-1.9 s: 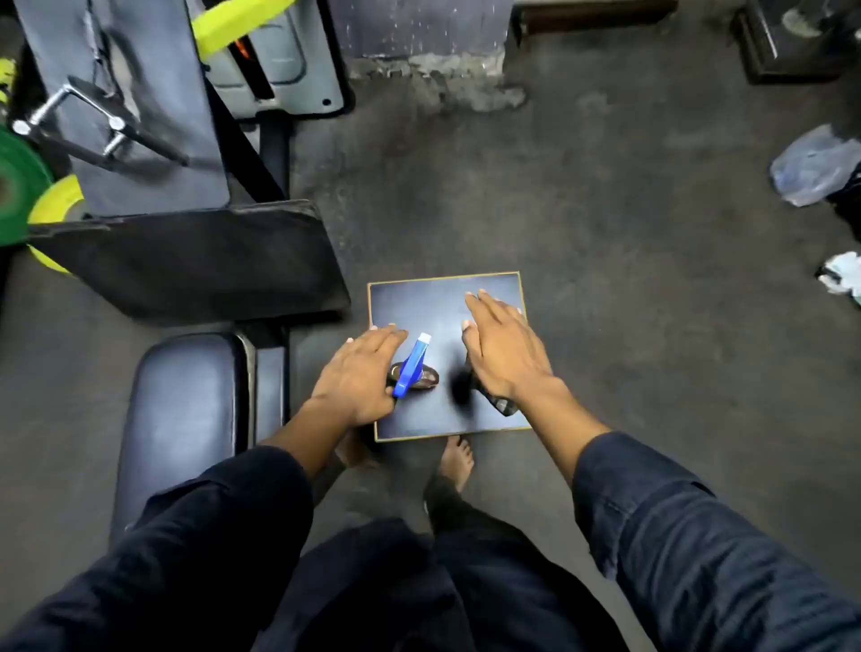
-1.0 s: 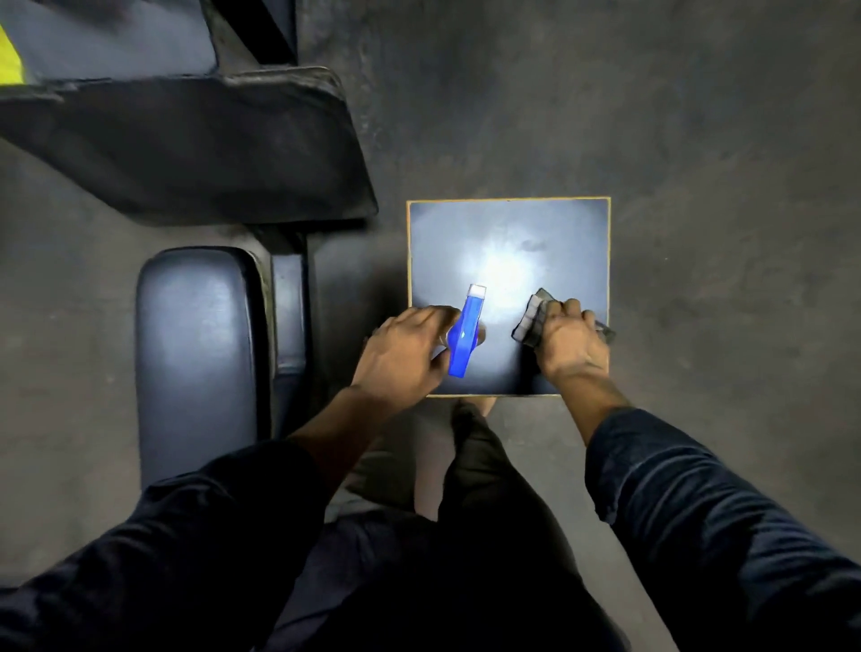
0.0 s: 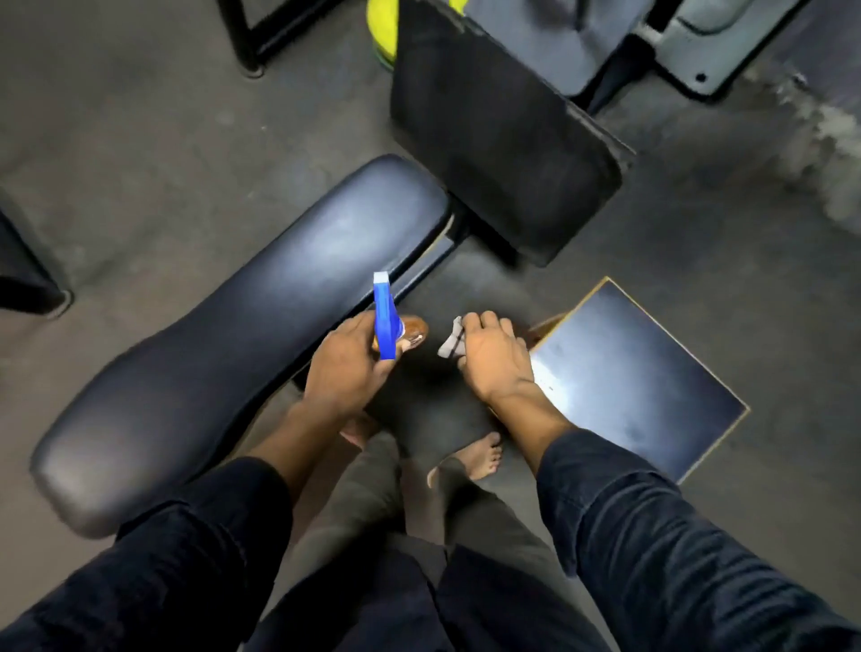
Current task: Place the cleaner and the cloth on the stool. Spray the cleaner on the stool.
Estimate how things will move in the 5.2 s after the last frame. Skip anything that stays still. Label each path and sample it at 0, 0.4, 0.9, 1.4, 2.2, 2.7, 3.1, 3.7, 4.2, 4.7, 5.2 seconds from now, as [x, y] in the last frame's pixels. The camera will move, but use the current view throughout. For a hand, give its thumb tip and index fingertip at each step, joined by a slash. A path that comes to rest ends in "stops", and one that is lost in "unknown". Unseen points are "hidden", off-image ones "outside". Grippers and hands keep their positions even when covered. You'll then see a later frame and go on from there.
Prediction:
spray bottle with blue trigger head: [393, 327] [219, 326] [116, 335] [124, 325] [123, 251] [215, 189] [286, 188] [318, 224] [340, 256] [329, 274] [289, 312]
folded checkered cloth: [456, 339] [328, 314] [251, 314] [254, 330] [248, 311] stops
left hand: [396, 350]/[387, 326] [243, 345]/[235, 330] [149, 343]/[153, 341] [158, 333]/[146, 334] [155, 255]/[150, 260] [227, 209]/[225, 204] [274, 243]/[264, 226] [311, 240]/[300, 217] [313, 245]/[299, 217] [307, 251]/[292, 225] [263, 294]/[244, 266]
right hand: [465, 354]/[468, 329] [308, 325]/[308, 299] [230, 321]/[231, 298] [237, 318]/[238, 301] [190, 287]/[185, 244] [235, 215]/[243, 202] [278, 211]/[302, 196] [304, 218]/[324, 207] [329, 246]/[348, 252] [317, 269]/[337, 270] [277, 317]/[297, 309]

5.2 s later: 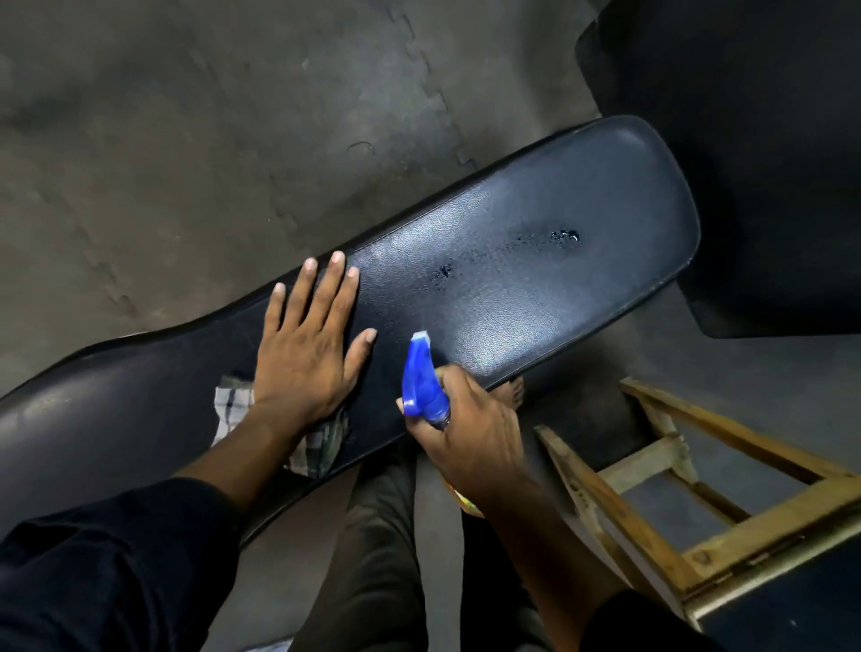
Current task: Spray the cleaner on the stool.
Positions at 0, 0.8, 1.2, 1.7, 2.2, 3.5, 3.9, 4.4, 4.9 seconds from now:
spray bottle with blue trigger head: [437, 419] [438, 439] [414, 454] [354, 451] [310, 505] [167, 433] [297, 362] stops
folded checkered cloth: [280, 428] [280, 428] [280, 428] [280, 428] [280, 428] [309, 433] [321, 436] [397, 417] [470, 330]
left hand: [365, 328]/[342, 266] [362, 323]/[344, 266] [364, 322]/[349, 269] [278, 359]/[250, 309] [220, 370]/[192, 329] [220, 459]/[216, 472] [237, 455]/[236, 472] [324, 434]/[324, 453] [430, 322]/[420, 298]
right hand: [403, 409]/[437, 394] [406, 419]/[438, 413] [376, 444]/[407, 412] [306, 440]/[340, 407] [268, 505]/[304, 464] [90, 492]/[135, 394] [200, 477]/[249, 359] [352, 494]/[350, 416] [490, 377]/[501, 320]

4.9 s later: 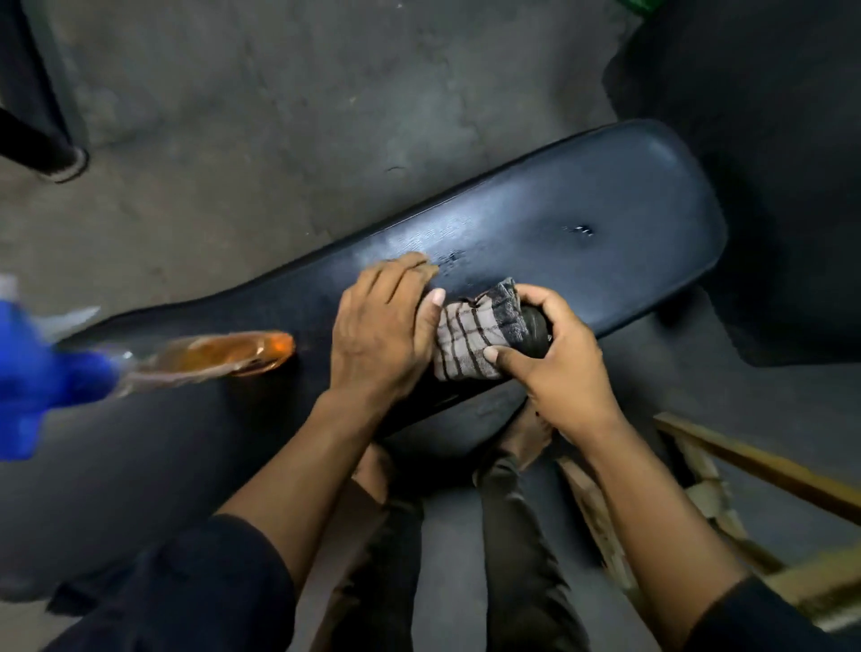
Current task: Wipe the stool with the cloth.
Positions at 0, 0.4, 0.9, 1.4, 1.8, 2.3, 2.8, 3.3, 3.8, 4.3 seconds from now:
folded checkered cloth: [484, 331] [561, 273] [584, 241] [560, 256] [576, 196] [620, 184] [637, 203] [605, 231] [576, 272] [493, 283]
left hand: [432, 291]/[426, 272] [549, 243]/[542, 201] [536, 211]/[536, 162] [532, 206]/[534, 159] [529, 208]/[531, 161] [530, 208]/[532, 160] [531, 209]/[533, 163] [532, 207]/[533, 162] [502, 243]/[507, 199] [447, 294]/[428, 244]
right hand: [493, 358]/[506, 299] [611, 264]/[647, 188] [593, 249]/[615, 191] [579, 264]/[583, 210] [576, 204]/[590, 148] [610, 196]/[626, 143] [624, 217]/[639, 164] [601, 252]/[605, 201] [580, 303]/[578, 246] [498, 320]/[487, 262]

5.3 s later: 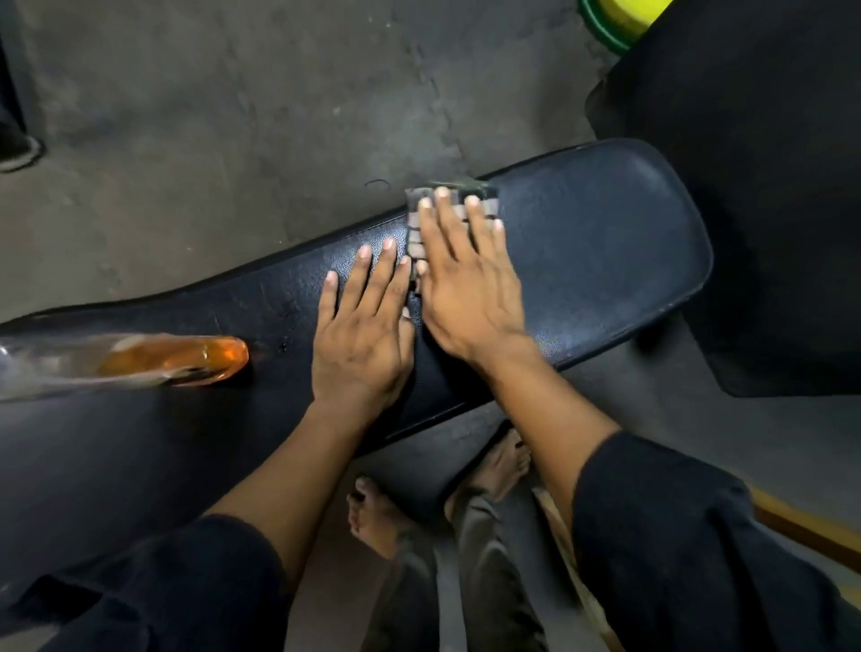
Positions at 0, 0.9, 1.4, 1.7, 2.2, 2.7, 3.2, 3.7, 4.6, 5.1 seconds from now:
folded checkered cloth: [451, 226] [424, 358] [403, 358] [416, 295] [383, 366] [317, 415] [292, 386] [301, 362] [297, 384] [294, 313]
left hand: [399, 309]/[397, 253] [338, 383]/[327, 319] [339, 387]/[326, 321] [337, 387]/[322, 329] [279, 475]/[252, 418] [165, 440]/[115, 399] [156, 431]/[103, 388] [163, 429]/[107, 386] [173, 435]/[117, 387] [148, 400]/[149, 371]
right hand: [426, 263]/[433, 198] [409, 415]/[400, 349] [382, 406]/[374, 342] [390, 337]/[391, 277] [372, 407]/[352, 349] [312, 471]/[278, 420] [270, 431]/[251, 373] [268, 400]/[279, 338] [262, 429]/[268, 364] [263, 364]/[257, 302]

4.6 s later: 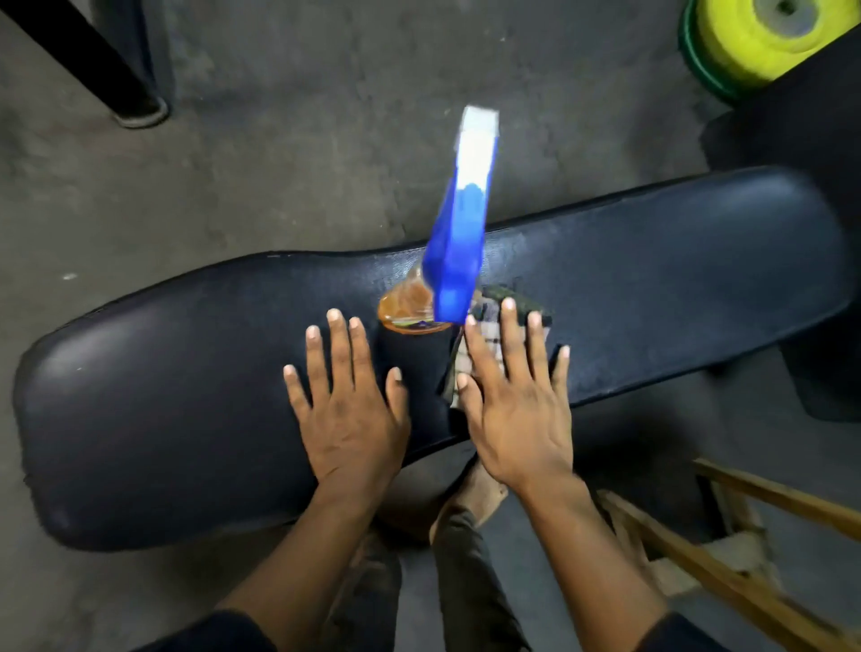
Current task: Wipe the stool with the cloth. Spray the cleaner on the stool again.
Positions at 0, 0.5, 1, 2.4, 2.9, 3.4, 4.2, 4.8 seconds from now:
spray bottle with blue trigger head: [440, 276] [440, 276] [440, 276] [353, 309] [220, 563] [178, 590] [99, 590] [217, 520]
folded checkered cloth: [495, 343] [499, 279] [509, 268] hidden [509, 323] stops
left hand: [389, 373]/[344, 324] [377, 338]/[363, 315] [376, 340]/[360, 311] [303, 353]/[276, 293] [187, 424]/[158, 366] [180, 427]/[150, 370] [146, 464]/[45, 393] [221, 387]/[176, 326]
right hand: [470, 378]/[478, 321] [474, 321]/[476, 264] [488, 302]/[490, 250] [282, 262]/[324, 241] [179, 499]/[237, 537] [114, 548]/[180, 551] [27, 547]/[91, 536] [163, 469]/[202, 478]

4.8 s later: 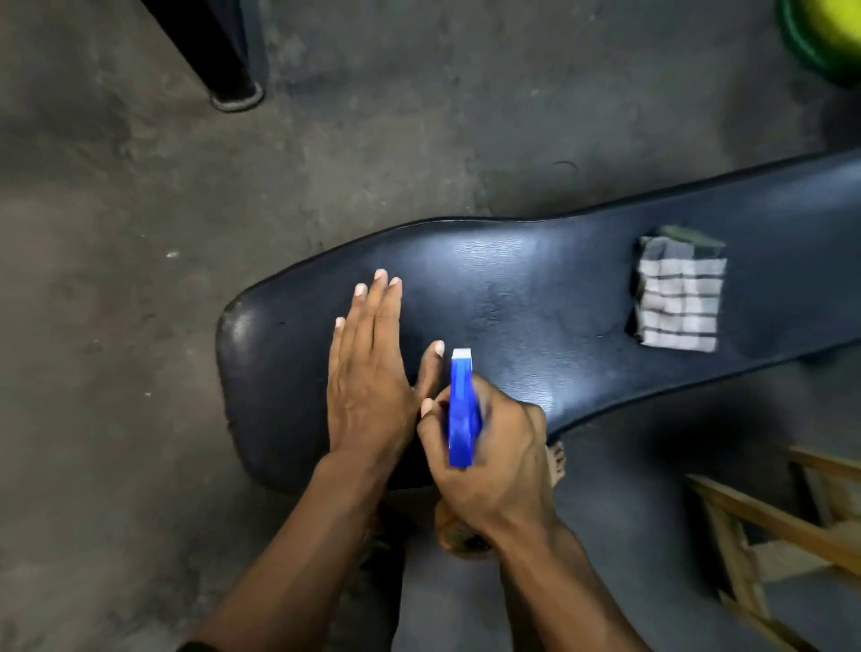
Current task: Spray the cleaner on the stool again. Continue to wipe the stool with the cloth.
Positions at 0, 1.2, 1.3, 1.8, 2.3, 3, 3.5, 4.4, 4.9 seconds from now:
spray bottle with blue trigger head: [463, 457] outside outside [848, 265] [826, 277] stops
folded checkered cloth: [679, 290] [686, 308] [680, 315] [674, 295] [686, 292] [654, 260] [621, 283] [466, 320] [434, 266]
left hand: [431, 339]/[387, 281] [722, 277]/[715, 227] [717, 272]/[699, 239] [683, 251]/[678, 231] [696, 246]/[683, 192] [557, 269]/[549, 220] [527, 278]/[528, 232] [414, 335]/[416, 285] [352, 333]/[348, 277]
right hand: [428, 405]/[451, 417] outside outside outside [844, 302]/outside [613, 258]/[621, 209] [602, 298]/[599, 252] [433, 338]/[451, 291] [410, 257]/[433, 209]

